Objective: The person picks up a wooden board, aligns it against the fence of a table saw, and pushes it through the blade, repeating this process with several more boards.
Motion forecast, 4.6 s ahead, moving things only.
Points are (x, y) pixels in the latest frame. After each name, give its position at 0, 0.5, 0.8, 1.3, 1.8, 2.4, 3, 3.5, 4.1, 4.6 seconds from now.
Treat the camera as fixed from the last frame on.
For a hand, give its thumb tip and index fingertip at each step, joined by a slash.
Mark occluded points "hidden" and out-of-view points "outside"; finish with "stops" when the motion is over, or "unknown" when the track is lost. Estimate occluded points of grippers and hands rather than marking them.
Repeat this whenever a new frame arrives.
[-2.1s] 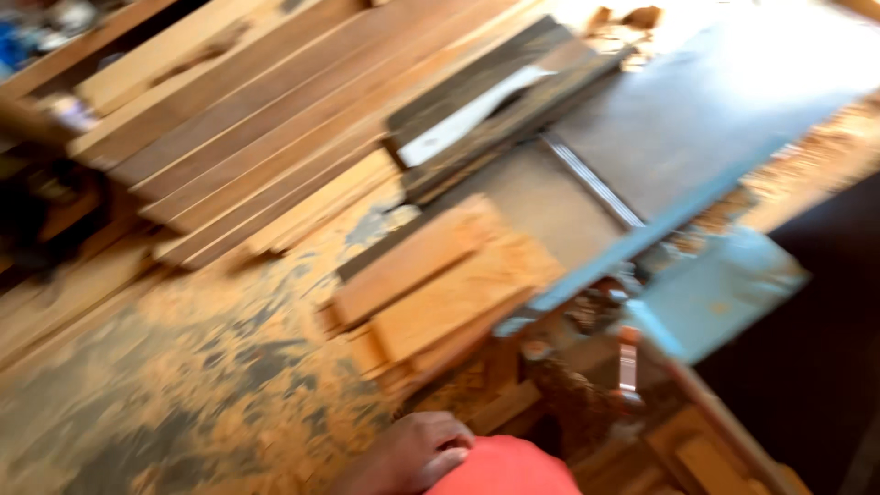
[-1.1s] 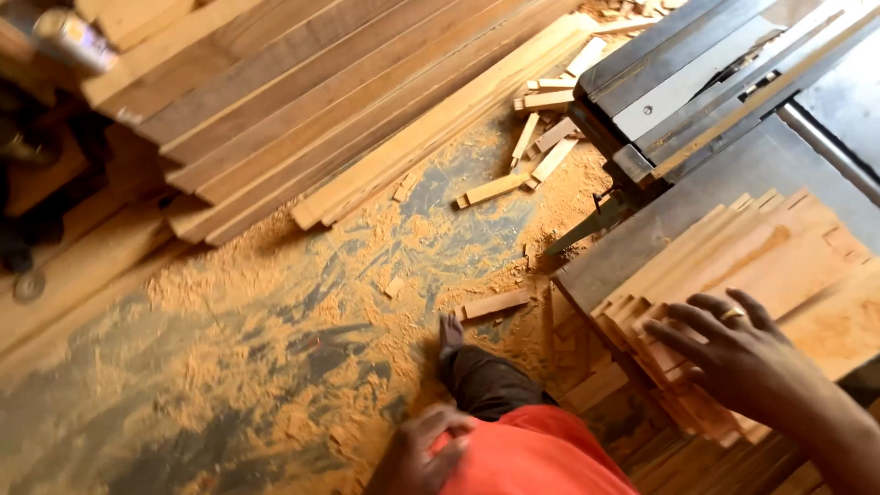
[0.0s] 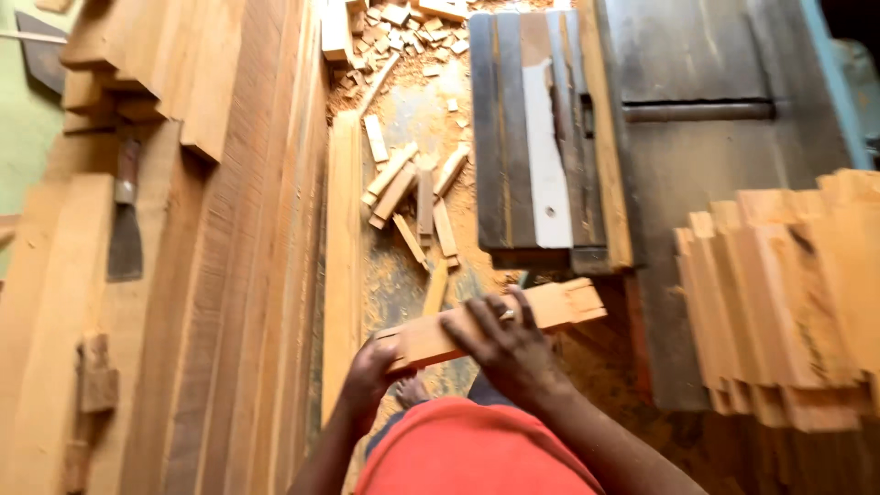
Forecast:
narrow wooden board with tenoned ends: (488, 325) (497, 218) (489, 194) (493, 185) (492, 182) (482, 195) (477, 183) (466, 193) (478, 181) (482, 172)
left hand: (388, 345)/(407, 335) (405, 245)/(417, 214) (401, 212)/(417, 183) (406, 211)/(419, 178) (404, 206)/(421, 172) (407, 201)/(408, 200) (397, 189)/(402, 189) (371, 183)/(390, 184) (395, 206)/(404, 180) (403, 200)/(410, 176)
right hand: (488, 342)/(448, 317) (466, 253)/(448, 211) (461, 211)/(446, 183) (461, 200)/(448, 175) (461, 195)/(448, 173) (463, 216)/(466, 180) (453, 201)/(455, 172) (462, 200)/(460, 166) (476, 252)/(483, 246) (462, 197)/(454, 167)

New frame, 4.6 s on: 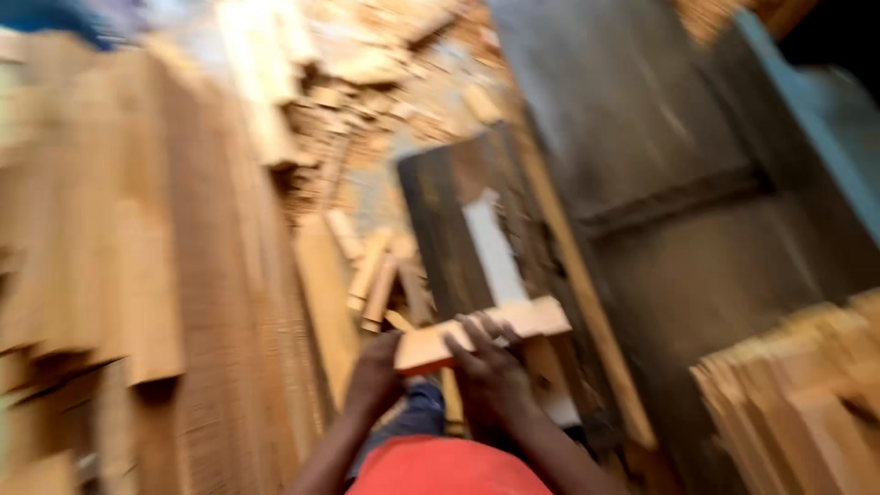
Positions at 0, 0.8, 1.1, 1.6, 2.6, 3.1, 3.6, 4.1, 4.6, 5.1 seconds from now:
narrow wooden board with tenoned ends: (481, 334) (489, 334) (488, 331) (482, 373) (480, 348) (374, 391) (410, 350) (444, 312) stops
wooden board with dark stain: (839, 440) (839, 440) (839, 440) (839, 440) (839, 440) outside outside outside outside outside
left hand: (402, 364)/(404, 334) (400, 369)/(406, 328) (399, 367)/(405, 327) (387, 374)/(400, 388) (387, 360)/(399, 362) (317, 426)/(332, 431) (362, 346)/(356, 348) (408, 362)/(410, 358) outside/(738, 472) (450, 438)/(460, 438)
right hand: (465, 364)/(451, 335) (474, 355)/(453, 330) (475, 355)/(452, 329) (465, 404)/(462, 366) (475, 373)/(458, 344) (523, 433)/(514, 413) (518, 460)/(517, 438) outside outside (547, 485)/(509, 461)

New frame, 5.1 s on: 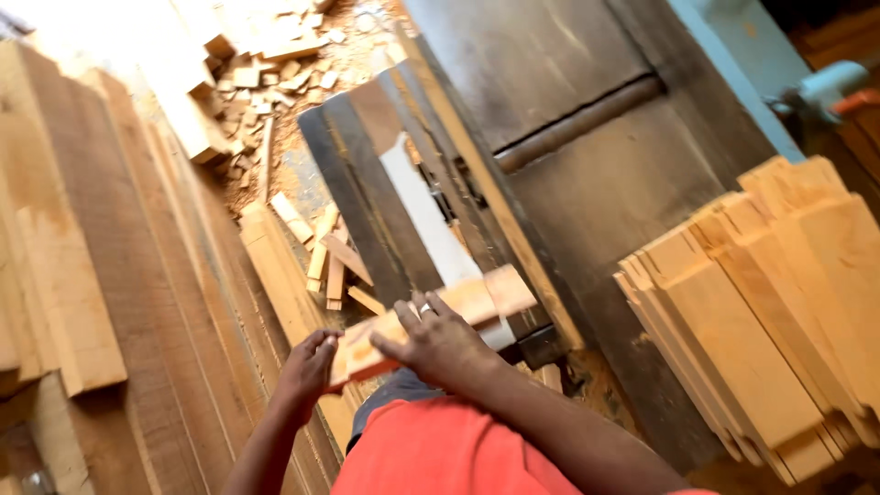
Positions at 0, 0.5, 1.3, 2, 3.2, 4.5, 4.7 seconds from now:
wooden board with dark stain: (432, 327) (406, 270) (404, 276) (400, 273) (395, 299) (388, 305) (417, 278)
left hand: (337, 339)/(350, 339) (335, 315)/(329, 293) (319, 289)/(327, 303) (314, 286)/(326, 299) (312, 317)/(325, 316) (298, 318)/(326, 312) (310, 318)/(329, 304)
right hand: (412, 350)/(377, 338) (380, 304)/(360, 272) (379, 309)/(359, 275) (377, 291)/(357, 272) (390, 338)/(370, 293) (386, 324)/(383, 286) (386, 319)/(393, 297)

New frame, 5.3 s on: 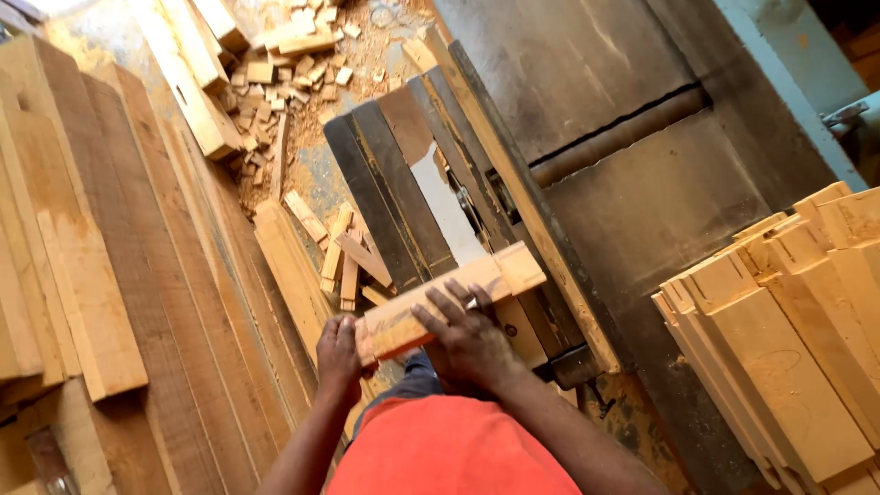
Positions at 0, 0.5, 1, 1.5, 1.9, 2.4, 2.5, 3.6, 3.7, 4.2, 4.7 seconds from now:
wooden board with dark stain: (447, 302) (442, 288) (445, 336) (443, 306) (442, 294) (442, 323) (430, 333) (372, 242) stops
left hand: (346, 320)/(356, 323) (340, 302)/(351, 305) (338, 341)/(355, 339) (345, 331)/(356, 328) (344, 318)/(355, 316) (329, 337)/(342, 335) (316, 348)/(329, 346) (291, 319)/(286, 316) (295, 325)/(292, 323) (323, 333)/(328, 338) (361, 358)/(361, 349)
right hand: (433, 339)/(417, 309) (435, 312)/(408, 291) (428, 341)/(419, 317) (429, 336)/(414, 309) (426, 317)/(411, 296) (426, 348)/(405, 324) (426, 355)/(405, 333) (444, 379)/(440, 362) (450, 375)/(446, 360) (737, 410)/(744, 404) (865, 412)/outside

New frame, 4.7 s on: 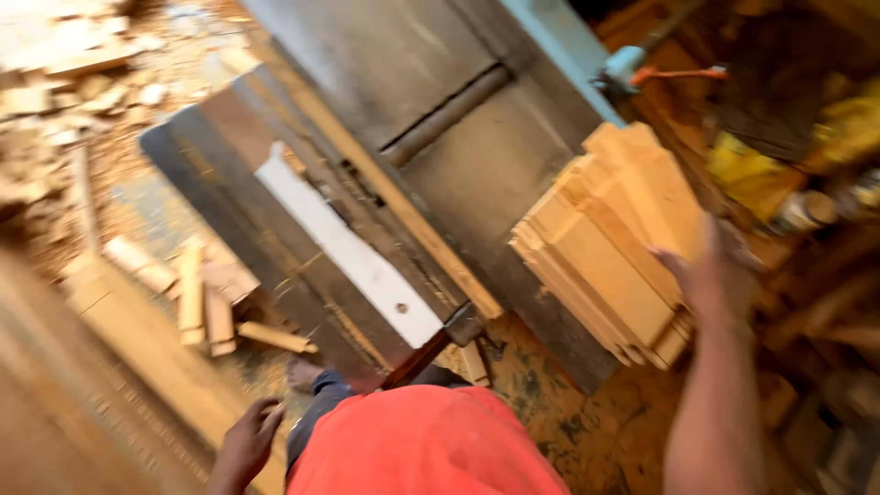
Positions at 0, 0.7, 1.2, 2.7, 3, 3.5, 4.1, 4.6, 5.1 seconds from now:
wide yellowish board with tenoned ends: (674, 213) (423, 367) (342, 337) (353, 348) (351, 334) (332, 319) (317, 334) (356, 339) (339, 318)
left hand: (278, 413)/(275, 404) (304, 423)/(265, 374) (274, 418)/(260, 366) (283, 419)/(281, 408) (265, 398)/(271, 389) (243, 390)/(250, 381) (255, 394)/(262, 367) (249, 387)/(272, 392) (234, 375)/(257, 380)
right hand: (653, 255)/(706, 218) (456, 372)/(413, 330) (342, 356)/(314, 329) (369, 373)/(327, 347) (357, 357)/(324, 335) (327, 335)/(303, 323) (344, 366)/(336, 332) (401, 364)/(412, 350) (350, 342)/(321, 330)

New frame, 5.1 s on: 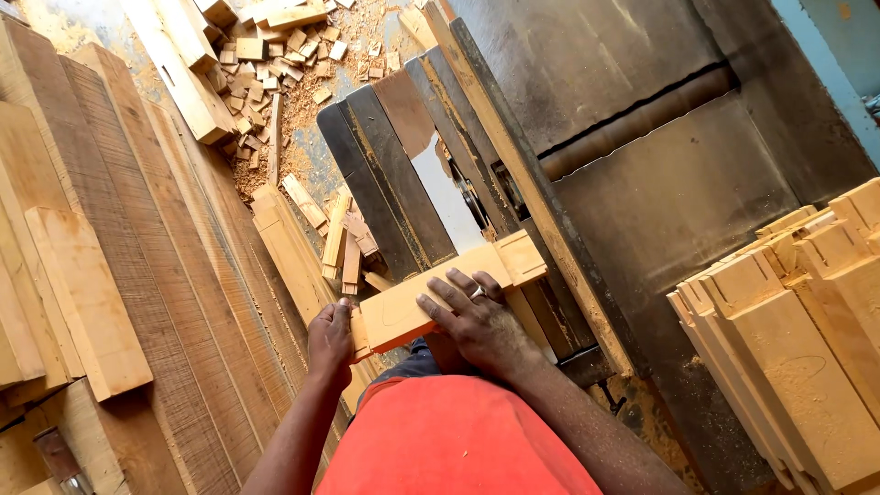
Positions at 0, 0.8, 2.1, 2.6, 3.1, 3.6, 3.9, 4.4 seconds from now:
wide yellowish board with tenoned ends: (445, 294) (447, 293) (439, 294) (395, 337) (329, 320) (317, 248) stops
left hand: (342, 300)/(357, 313) (347, 307)/(361, 318) (345, 327)/(355, 321) (292, 349)/(303, 343) (262, 353)/(272, 350) (318, 336)/(296, 335) (318, 345)/(307, 344) (313, 369)/(316, 352)
right hand: (444, 320)/(424, 297) (449, 314)/(427, 296) (429, 310)/(416, 289) (444, 352)/(436, 330) (446, 366)/(464, 363) (441, 370)/(465, 379) (441, 372)/(458, 375) (584, 402)/(593, 397)

